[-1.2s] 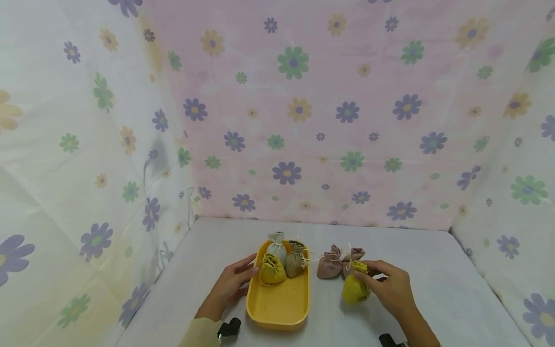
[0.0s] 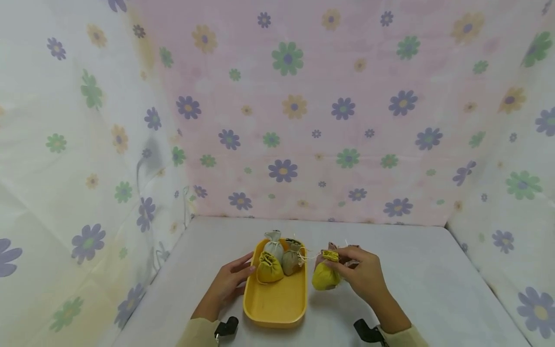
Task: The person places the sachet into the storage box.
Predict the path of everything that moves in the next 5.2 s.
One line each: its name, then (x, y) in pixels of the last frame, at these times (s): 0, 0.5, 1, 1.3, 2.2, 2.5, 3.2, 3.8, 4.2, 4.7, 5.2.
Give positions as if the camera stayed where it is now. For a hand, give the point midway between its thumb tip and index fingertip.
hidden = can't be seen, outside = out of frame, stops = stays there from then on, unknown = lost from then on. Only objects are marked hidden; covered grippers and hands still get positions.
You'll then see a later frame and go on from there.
yellow drawstring sachet: (326, 274) (313, 269) (300, 269) (296, 270) (292, 277) stops
right hand: (322, 257) (308, 254) (295, 253) (289, 255) (283, 260) (283, 262) (283, 265) (289, 261) (302, 251) (314, 244) (322, 249)

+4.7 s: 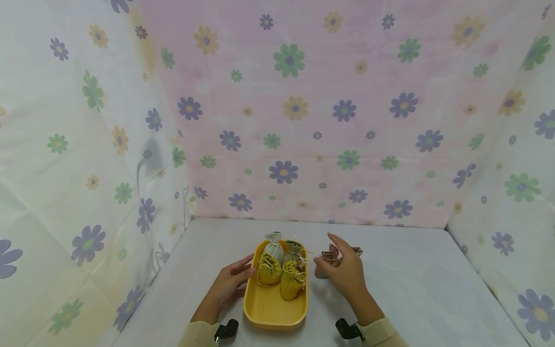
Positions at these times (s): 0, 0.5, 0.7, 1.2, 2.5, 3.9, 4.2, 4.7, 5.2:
pink drawstring sachet: (326, 263) (326, 264) (326, 264) (325, 264) (323, 262) (291, 279) (282, 286) (272, 292) (261, 300)
right hand: (315, 245) (323, 251) (323, 253) (322, 253) (320, 247) (287, 262) (276, 269) (266, 276) (256, 284)

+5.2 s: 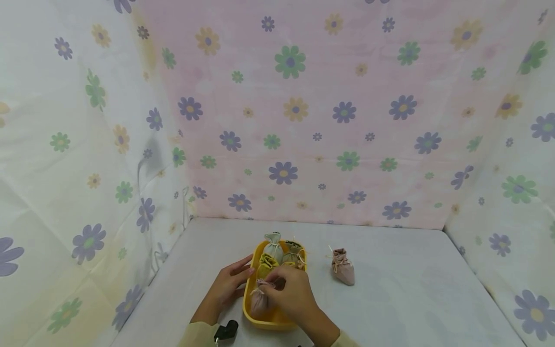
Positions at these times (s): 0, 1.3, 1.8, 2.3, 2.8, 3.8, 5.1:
pink drawstring sachet: (343, 269) (343, 269) (343, 269) (343, 269) (343, 269) (350, 266) (342, 282)
right hand: (256, 283) (269, 273) (302, 253) (325, 245) (332, 249) (332, 251) (310, 257)

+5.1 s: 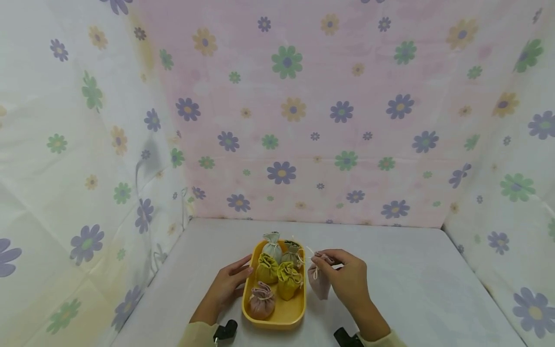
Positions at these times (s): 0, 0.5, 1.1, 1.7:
pink drawstring sachet: (319, 279) (303, 288) (290, 295) (288, 305)
right hand: (309, 256) (294, 265) (281, 274) (277, 288)

